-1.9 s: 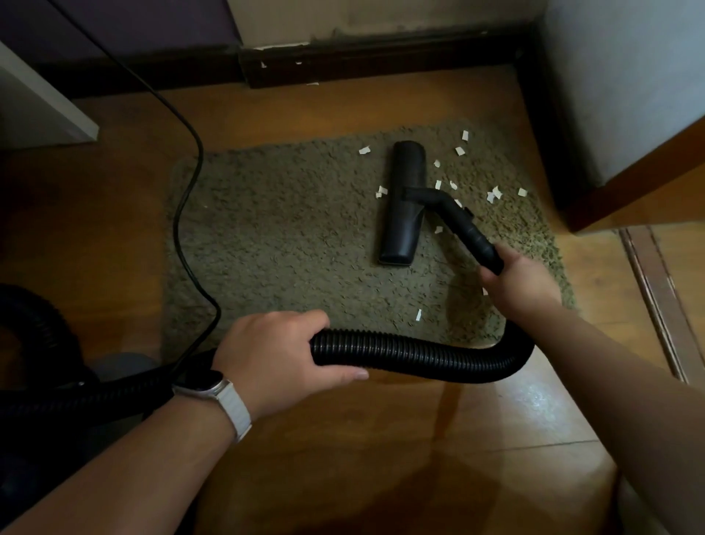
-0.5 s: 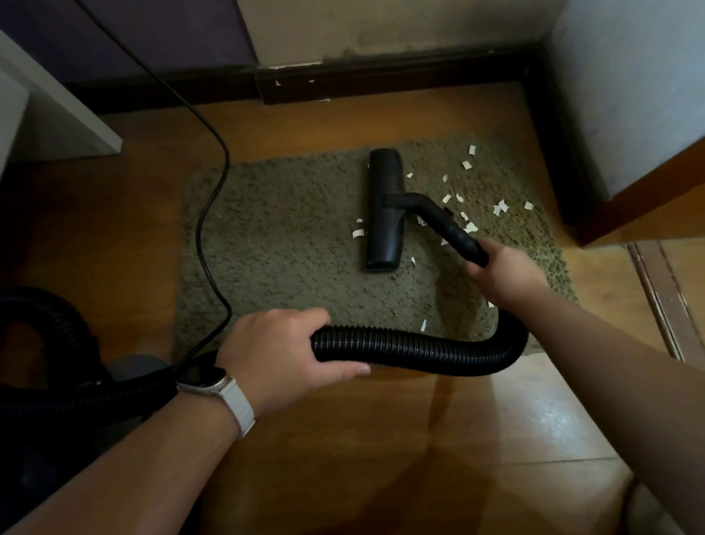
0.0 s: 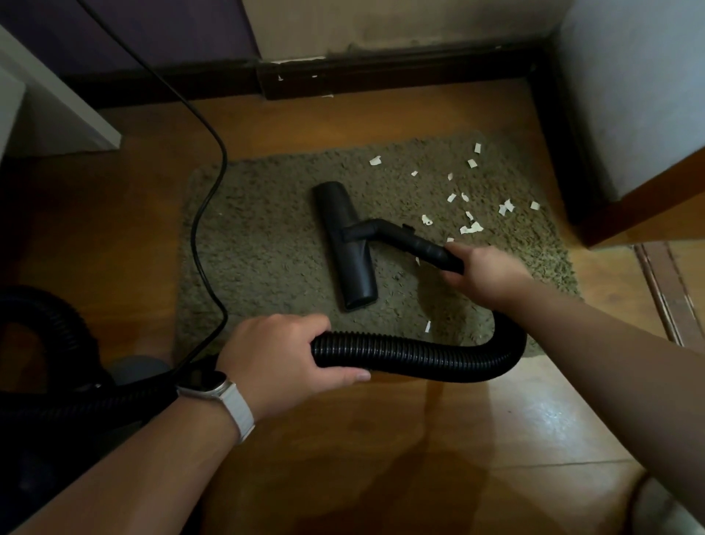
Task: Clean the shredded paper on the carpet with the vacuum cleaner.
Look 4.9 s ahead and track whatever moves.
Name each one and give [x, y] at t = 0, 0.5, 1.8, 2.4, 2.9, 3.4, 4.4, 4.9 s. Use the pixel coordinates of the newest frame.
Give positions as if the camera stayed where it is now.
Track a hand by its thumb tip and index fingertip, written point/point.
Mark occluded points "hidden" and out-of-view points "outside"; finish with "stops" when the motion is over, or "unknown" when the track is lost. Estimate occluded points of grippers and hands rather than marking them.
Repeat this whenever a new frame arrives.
black vacuum cleaner hose with floor nozzle: [430, 360] [447, 361] [431, 366] [438, 356] [420, 368] stops
left hand: [369, 372]/[325, 349] [381, 377]/[331, 348] [369, 377]/[318, 356] [371, 380]/[324, 354] [357, 384]/[308, 359] [353, 389]/[303, 365] [362, 392]/[308, 366] [352, 396]/[301, 370]
right hand: [444, 271]/[445, 253] [496, 276]/[495, 261] [458, 265]/[459, 246] [479, 261]/[479, 243] [443, 269]/[445, 257] [437, 269]/[437, 254] [442, 272]/[443, 261] [434, 267]/[434, 257]

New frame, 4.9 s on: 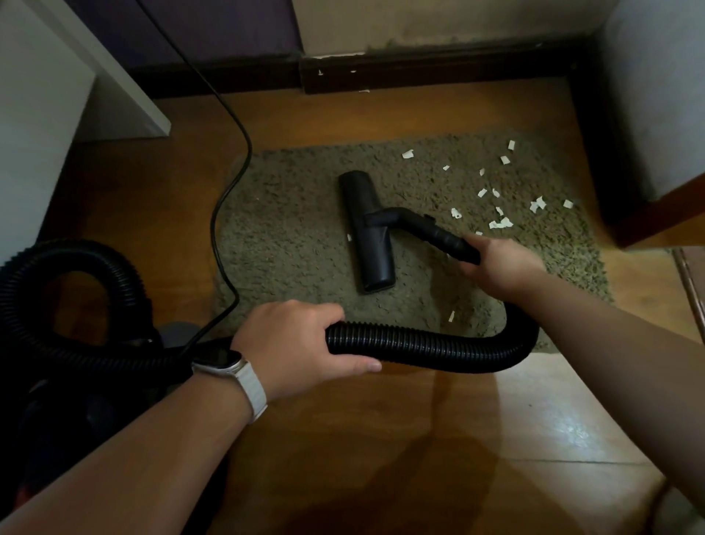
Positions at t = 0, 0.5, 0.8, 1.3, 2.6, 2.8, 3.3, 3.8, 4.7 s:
black vacuum cleaner hose with floor nozzle: [441, 353] [440, 359] [437, 357] [433, 366] [504, 346] [497, 351] [502, 348] [496, 352] [494, 350]
left hand: [382, 362]/[332, 340] [385, 365]/[335, 340] [382, 364]/[331, 339] [379, 370]/[339, 336] [443, 332]/[393, 306] [438, 341]/[390, 313] [447, 344]/[398, 314] [437, 349]/[389, 321] [430, 356]/[383, 327]
right hand: [461, 258]/[462, 249] [453, 262]/[456, 250] [447, 266]/[447, 247] [441, 275]/[445, 262] [573, 290]/[577, 288] [551, 286]/[556, 283] [573, 283]/[576, 279] [545, 273]/[548, 263] [567, 263]/[572, 255]

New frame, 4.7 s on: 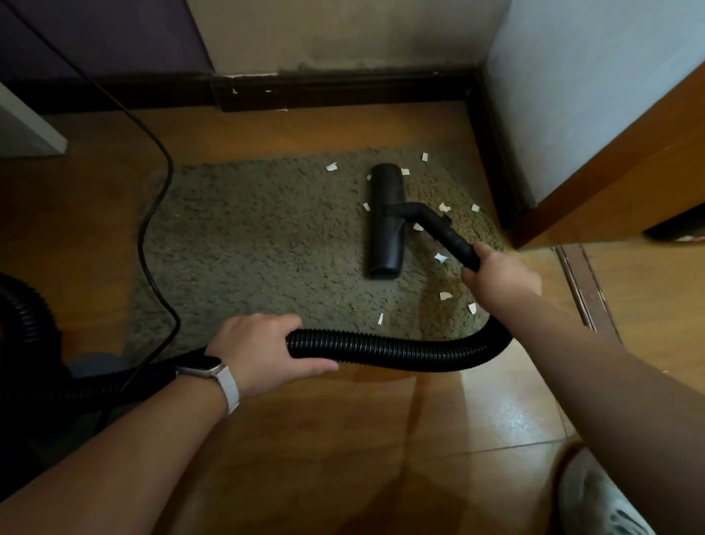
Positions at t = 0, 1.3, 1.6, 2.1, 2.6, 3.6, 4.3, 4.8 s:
black vacuum cleaner hose with floor nozzle: [405, 354] [387, 349] [388, 356] [406, 355] [396, 361] [394, 363] [397, 357] [379, 352]
left hand: [334, 367]/[297, 342] [325, 362]/[287, 341] [326, 366]/[289, 342] [340, 365]/[300, 342] [333, 374]/[293, 345] [329, 378]/[290, 351] [328, 379]/[285, 354] [315, 374]/[275, 351]
right hand: [468, 266]/[472, 259] [426, 261]/[430, 252] [426, 268]/[428, 258] [456, 279]/[459, 274] [432, 273]/[435, 265] [429, 273]/[430, 263] [453, 264]/[456, 253] [413, 248]/[417, 240]

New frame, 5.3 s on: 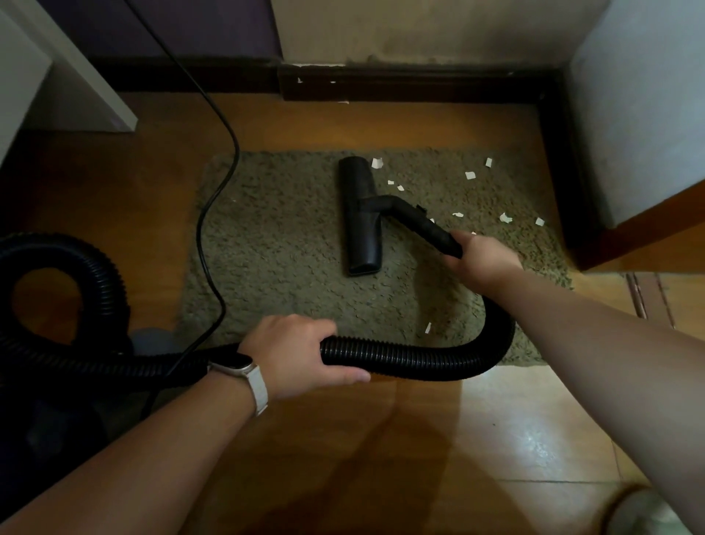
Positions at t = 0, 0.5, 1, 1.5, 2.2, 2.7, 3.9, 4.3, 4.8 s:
black vacuum cleaner hose with floor nozzle: [423, 363] [458, 340] [494, 284] [480, 253] [479, 266] [474, 280] [468, 294] [485, 285] [493, 278]
left hand: [366, 376]/[324, 350] [383, 354]/[341, 336] [474, 304]/[436, 298] [460, 256]/[410, 260] [463, 272]/[415, 274] [459, 285]/[410, 287] [452, 304]/[405, 304] [467, 296]/[423, 296] [475, 287]/[427, 285]
right hand: [446, 254]/[450, 250] [459, 230]/[458, 217] [467, 204]/[462, 195] [474, 188]/[474, 179] [467, 204]/[466, 192] [459, 213]/[457, 206] [441, 227]/[438, 216] [474, 216]/[470, 200] [492, 211]/[490, 199]

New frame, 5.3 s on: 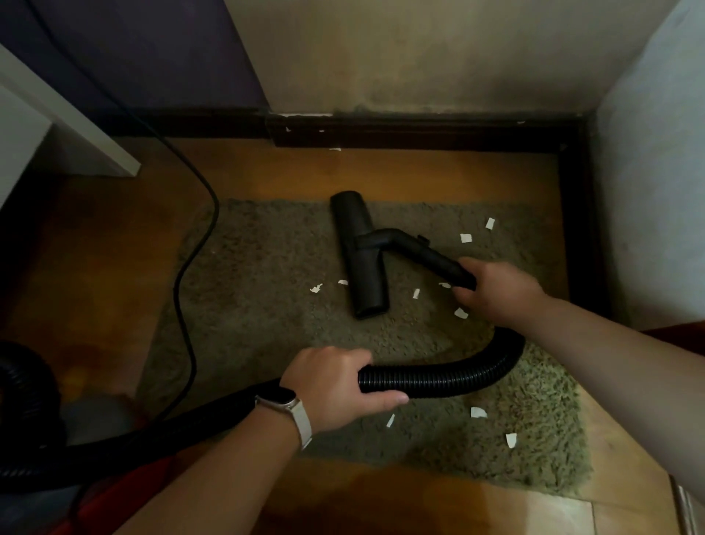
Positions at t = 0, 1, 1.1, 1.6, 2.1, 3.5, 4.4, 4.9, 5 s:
black vacuum cleaner hose with floor nozzle: [449, 379] [444, 388] [438, 398] [461, 387] [429, 394] [366, 416] [377, 396] [373, 412] [372, 413]
left hand: [402, 398]/[365, 375] [396, 415]/[356, 391] [393, 424]/[354, 398] [411, 413]/[370, 391] [388, 425]/[352, 404] [300, 480]/[267, 436] [328, 435]/[297, 415] [335, 447]/[304, 424] [335, 452]/[304, 426]
right hand: [456, 287]/[456, 275] [446, 293]/[443, 280] [435, 301]/[431, 286] [471, 290]/[472, 277] [422, 290]/[425, 278] [367, 305]/[379, 294] [374, 290]/[374, 281] [351, 298]/[353, 291] [349, 299]/[352, 292]

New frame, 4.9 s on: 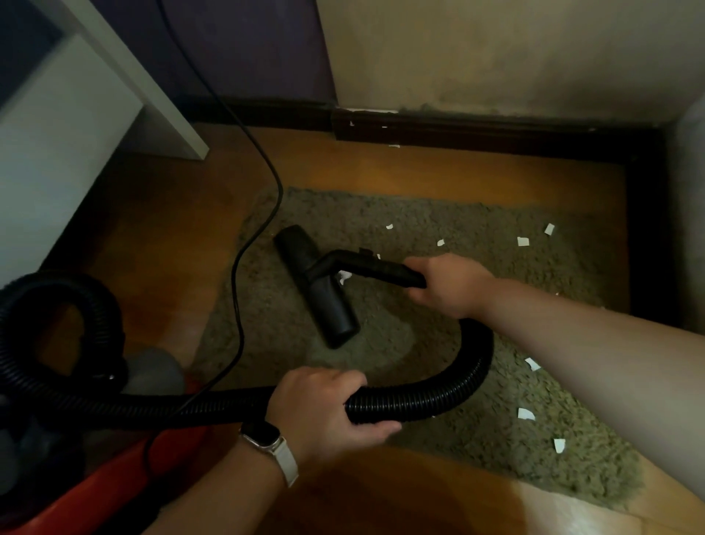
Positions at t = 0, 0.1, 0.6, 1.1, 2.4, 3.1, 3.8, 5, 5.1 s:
black vacuum cleaner hose with floor nozzle: [430, 397] [427, 398] [460, 385] [447, 388] [465, 381] [438, 383] [477, 376] [423, 371] [425, 370]
left hand: [399, 421]/[364, 399] [399, 426]/[363, 401] [421, 413]/[385, 384] [412, 417]/[377, 388] [426, 404]/[392, 378] [394, 408]/[364, 382] [432, 396]/[396, 366] [382, 398]/[352, 380] [384, 396]/[355, 378]
right hand: [408, 288]/[411, 281] [406, 289]/[409, 283] [458, 287]/[457, 279] [440, 286]/[440, 280] [467, 283]/[466, 272] [434, 284]/[434, 274] [485, 290]/[479, 272] [417, 281]/[414, 268] [420, 278]/[416, 264]

